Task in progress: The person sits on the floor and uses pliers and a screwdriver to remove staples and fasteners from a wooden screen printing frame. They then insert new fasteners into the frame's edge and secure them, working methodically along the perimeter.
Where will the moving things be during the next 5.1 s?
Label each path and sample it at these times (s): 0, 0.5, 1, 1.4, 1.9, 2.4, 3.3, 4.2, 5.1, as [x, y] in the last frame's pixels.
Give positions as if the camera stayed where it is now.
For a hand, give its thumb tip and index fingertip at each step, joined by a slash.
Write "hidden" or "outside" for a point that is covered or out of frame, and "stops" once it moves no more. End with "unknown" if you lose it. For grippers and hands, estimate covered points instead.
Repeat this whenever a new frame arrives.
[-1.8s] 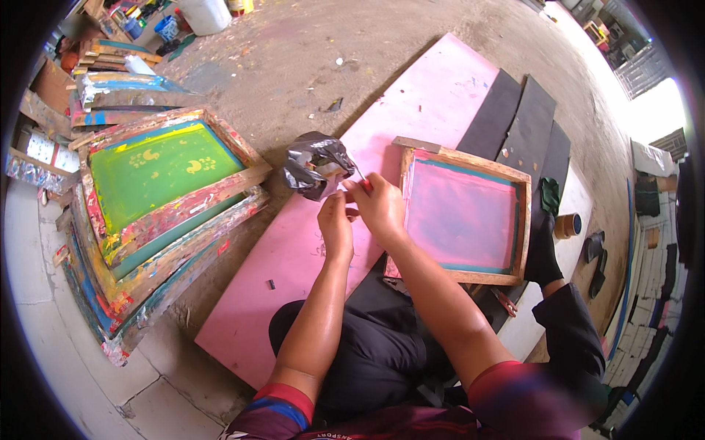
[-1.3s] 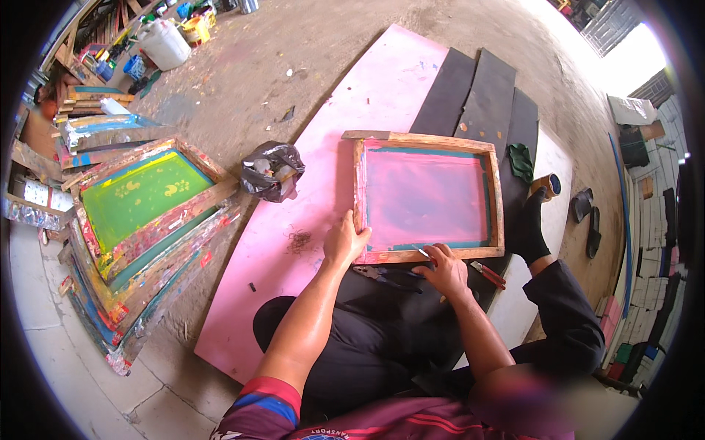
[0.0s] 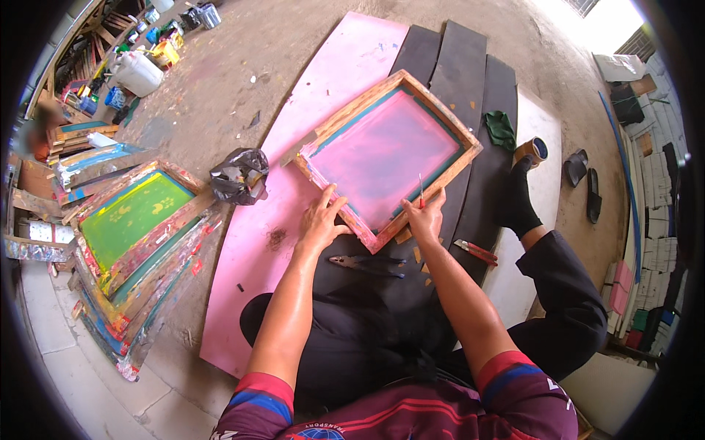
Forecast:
wooden screen printing frame with pink mesh: [386, 157] [396, 156] [403, 156] [399, 162] [394, 159] [381, 166] [372, 166] stops
red-handled screwdriver: [422, 200] [448, 183] [461, 182] [448, 200] [445, 201] [413, 217] [357, 251] [353, 254] [348, 246]
black plastic bag of scraps: [239, 176] [239, 176] [239, 176] [225, 176] [222, 169] stops
left hand: [349, 230]/[345, 200] [386, 234]/[381, 210] [349, 201]/[338, 190] [283, 172]/[259, 160] [285, 175]/[256, 157] [323, 204]/[311, 194] [336, 216]/[345, 209] [334, 213]/[344, 208] [332, 207]/[341, 204]
right hand: [405, 200]/[445, 189] [440, 190]/[462, 166] [445, 192]/[462, 172] [436, 205]/[452, 194] [426, 203]/[437, 203] [398, 216]/[423, 212] [357, 270]/[359, 250] [348, 259]/[355, 238] [341, 252]/[352, 230]

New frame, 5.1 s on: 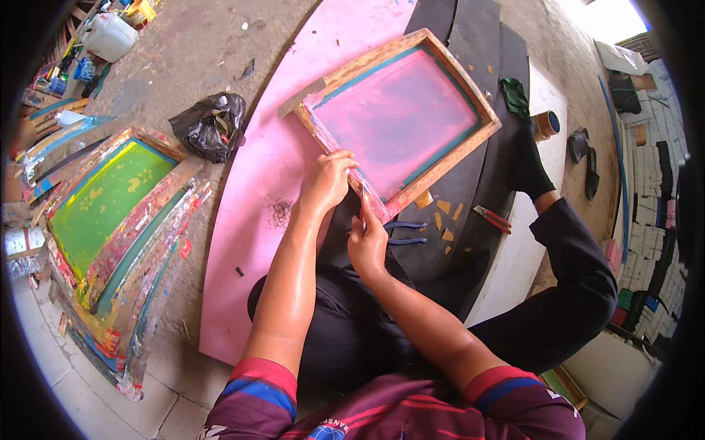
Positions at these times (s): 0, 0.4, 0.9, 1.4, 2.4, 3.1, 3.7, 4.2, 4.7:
red-handled screwdriver: [362, 212] [369, 212] [369, 210] [370, 177] [395, 185] [434, 206] [346, 144] [291, 125] [227, 118]
left hand: [345, 168]/[355, 165] [349, 172]/[358, 166] [348, 176]/[356, 166] [343, 169]/[355, 163] [353, 174]/[356, 164] [350, 174]/[354, 163] [321, 153]/[327, 159] [269, 150]/[268, 143] [212, 150]/[213, 156]
right hand: [355, 219]/[368, 194] [368, 214]/[371, 195] [364, 215]/[364, 209] [362, 185]/[375, 182] [387, 189]/[393, 195] [422, 207]/[426, 214] [330, 144]/[333, 145] [275, 131]/[282, 129] [224, 121]/[227, 116]

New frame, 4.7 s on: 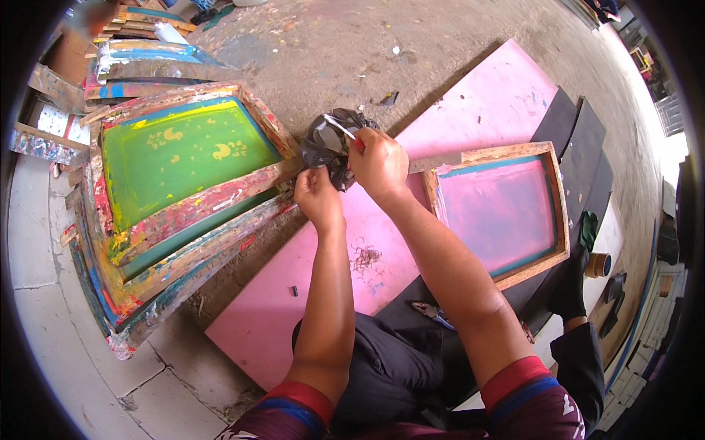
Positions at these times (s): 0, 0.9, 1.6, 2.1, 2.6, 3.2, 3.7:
red-handled screwdriver: [356, 141] [391, 123] [362, 136] [396, 101] [352, 151] [449, 206] [448, 291]
black plastic bag of scraps: [333, 146] [336, 152] [325, 159] [346, 150] stops
left hand: [323, 162]/[319, 167] [307, 170]/[324, 153] [294, 168]/[303, 172] [305, 171]/[305, 164] [316, 164]/[324, 163] [346, 171]/[332, 167] [430, 249]/[438, 237]
right hand: [352, 142]/[356, 139] [371, 127]/[375, 135] [351, 142]/[356, 126] [374, 105]/[376, 108] [339, 152]/[349, 149] [443, 222]/[450, 201] [446, 305]/[451, 286]

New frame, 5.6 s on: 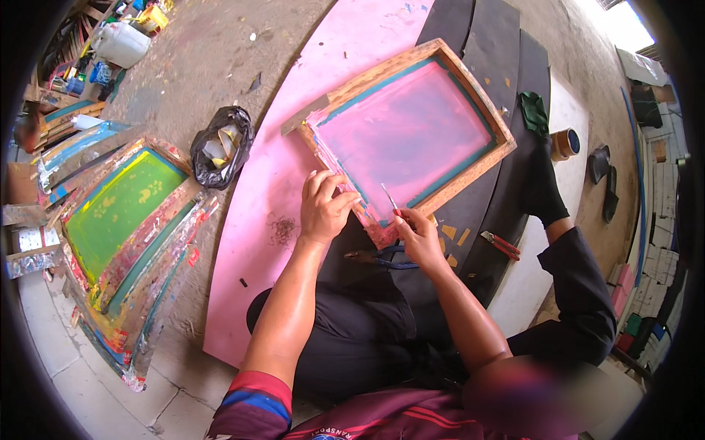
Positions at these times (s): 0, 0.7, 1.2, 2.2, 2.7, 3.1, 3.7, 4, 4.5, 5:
red-handled screwdriver: [397, 210] [400, 204] [359, 166] [286, 115] [273, 136] [272, 141] [253, 118] [236, 137] [254, 137] [367, 198]
pink strip of tape: [361, 211] [359, 193] [343, 176] [276, 147] [257, 163] [252, 161] [230, 146] [224, 150] [226, 154] [228, 159]
left hand: [357, 200]/[355, 196] [352, 179]/[347, 178] [343, 171]/[334, 166] [267, 149]/[273, 142] [246, 154]/[256, 155] [246, 154]/[255, 157] [221, 165]/[234, 157] [222, 172]/[233, 163] [226, 165]/[228, 152] [326, 165]/[319, 151]
right hand: [397, 216]/[395, 210] [390, 212]/[398, 211] [349, 175]/[358, 170] [272, 132]/[274, 130] [261, 153]/[269, 148] [260, 158]/[263, 156] [234, 137]/[236, 136] [236, 149]/[232, 131] [257, 149]/[257, 131] [373, 209]/[369, 191]

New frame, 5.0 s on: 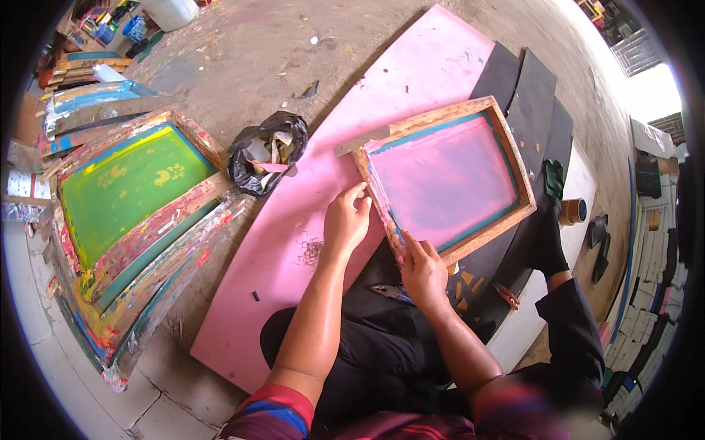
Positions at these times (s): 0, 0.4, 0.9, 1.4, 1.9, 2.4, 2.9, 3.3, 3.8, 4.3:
red-handled screwdriver: [403, 239] [405, 242] [408, 231] [398, 219] [398, 212] [392, 205] [388, 205] [386, 200] [386, 197] [386, 193]
left hand: [368, 198]/[362, 182] [366, 200]/[361, 184] [363, 199]/[361, 183] [386, 219]/[362, 185] [383, 218]/[363, 184] [384, 219]/[364, 186] [387, 215]/[362, 185] [385, 216]/[368, 182] stops
right hand: [407, 250]/[406, 232] [409, 254]/[407, 234] [412, 238]/[407, 222] [403, 228]/[399, 212] [402, 219]/[397, 203] [393, 218]/[391, 198] [394, 217]/[388, 198] [392, 209]/[385, 192] stops

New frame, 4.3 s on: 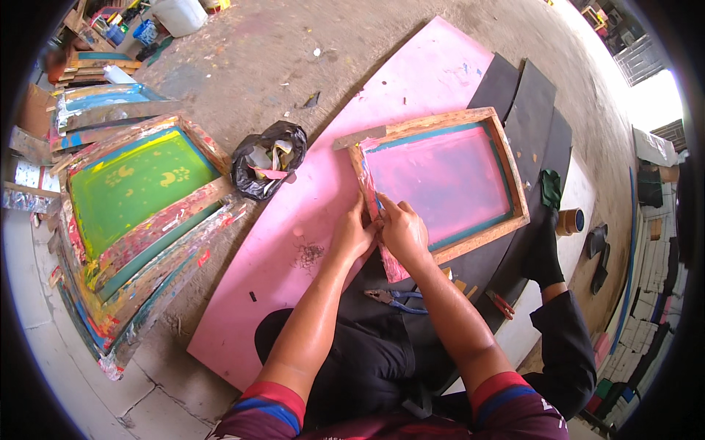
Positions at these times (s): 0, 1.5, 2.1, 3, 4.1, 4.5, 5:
red-handled screwdriver: [381, 201] [383, 206] hidden hidden [349, 214] [349, 213] [346, 204]
paint-stained scrap of tape: hidden [369, 190] [355, 176] [277, 164] hidden hidden hidden
left hand: [379, 218]/[368, 191] [355, 186]/[366, 192] [356, 189]/[362, 193] [322, 191]/[325, 186] [352, 188]/[364, 201] [362, 202]/[367, 204] [361, 190]/[363, 204]
right hand: [386, 216]/[382, 197] [382, 214]/[390, 209] [350, 180]/[355, 175] [284, 169]/[274, 155] [367, 186]/[369, 184] [369, 180]/[376, 185] [368, 202]/[374, 202]

